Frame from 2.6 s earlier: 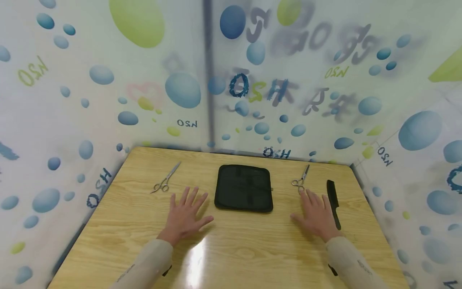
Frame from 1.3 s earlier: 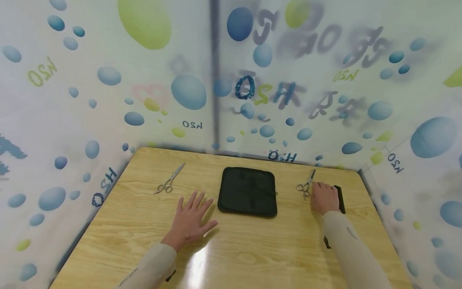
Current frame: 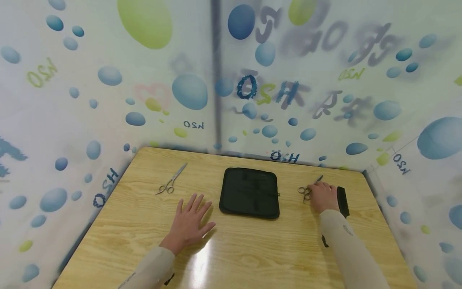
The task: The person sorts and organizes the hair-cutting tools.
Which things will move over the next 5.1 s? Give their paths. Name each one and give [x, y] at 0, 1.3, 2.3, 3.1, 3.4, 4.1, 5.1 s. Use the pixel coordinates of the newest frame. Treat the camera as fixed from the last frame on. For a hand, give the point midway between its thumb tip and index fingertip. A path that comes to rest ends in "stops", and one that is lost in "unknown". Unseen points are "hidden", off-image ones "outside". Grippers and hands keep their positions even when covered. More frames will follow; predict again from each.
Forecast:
silver thinning scissors: [313, 186] [310, 197] [301, 195] [299, 198] [291, 197] [254, 207] [248, 213]
left hand: [209, 213] [207, 210] [213, 207] [215, 209] [227, 205] [246, 204] [241, 214]
right hand: [307, 190] [309, 201] [302, 199] [299, 201] [290, 200] [255, 205] [246, 211]

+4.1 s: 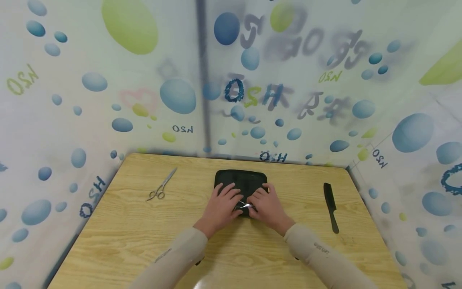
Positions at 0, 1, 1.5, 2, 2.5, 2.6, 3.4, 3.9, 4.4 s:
silver thinning scissors: [245, 206] [240, 213] [233, 208] [229, 206] [226, 205] [226, 205] [216, 200] [213, 196] [212, 192]
black zippered tool case: [241, 192] [241, 192] [241, 192] [242, 193] [241, 195] [241, 195] [242, 202] [243, 207] [243, 208]
left hand: [238, 204] [233, 215] [226, 213] [221, 210] [219, 210] [219, 209] [208, 203] [206, 197] [203, 193]
right hand: [246, 205] [238, 211] [264, 189] [261, 191] [259, 196] [259, 197] [261, 204] [261, 207] [262, 210]

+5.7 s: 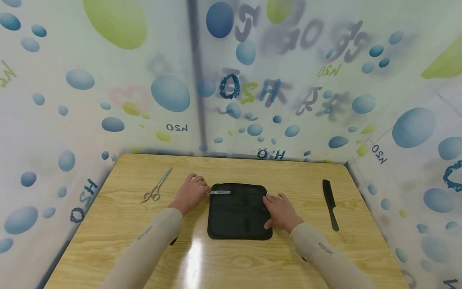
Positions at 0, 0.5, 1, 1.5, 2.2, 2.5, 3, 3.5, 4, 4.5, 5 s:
silver thinning scissors: [212, 192] [215, 191] [217, 191] [219, 190] [223, 191] stops
left hand: [205, 194] [207, 193] [210, 194] [211, 192] stops

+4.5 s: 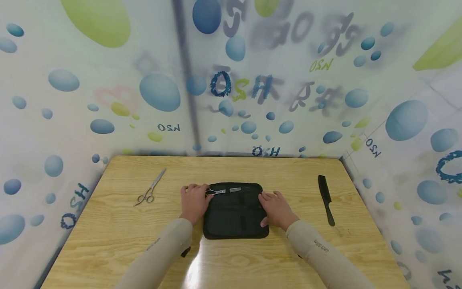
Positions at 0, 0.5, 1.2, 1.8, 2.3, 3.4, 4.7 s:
silver thinning scissors: [220, 191] [221, 192] [222, 191] [223, 191] [223, 191] [228, 191] [232, 190]
left hand: [207, 191] [208, 191] [206, 189] [209, 189] [210, 190] [214, 191] [217, 191]

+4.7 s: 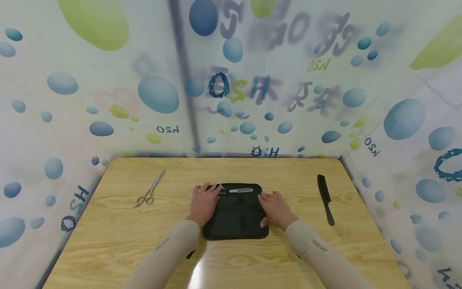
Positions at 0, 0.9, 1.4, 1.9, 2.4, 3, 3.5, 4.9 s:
left hand: [217, 191] [218, 192] [219, 192] [219, 192] [214, 192] [201, 192] [187, 191] [151, 188]

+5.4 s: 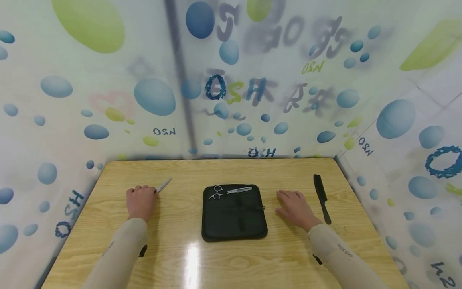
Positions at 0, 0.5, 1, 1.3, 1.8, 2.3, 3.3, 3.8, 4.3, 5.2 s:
silver straight-blade scissors: [155, 193] [156, 193] [157, 195] [158, 194] [163, 187] [175, 184] [208, 186] [220, 190] [227, 193] [234, 197]
left hand: [152, 194] [151, 196] [151, 199] [151, 198] [157, 191] [172, 186] [205, 185] [218, 188] [224, 192] [231, 195]
right hand: [272, 202] [272, 203] [273, 203] [273, 203] [271, 203] [267, 204] [250, 204] [244, 204] [239, 203] [234, 207]

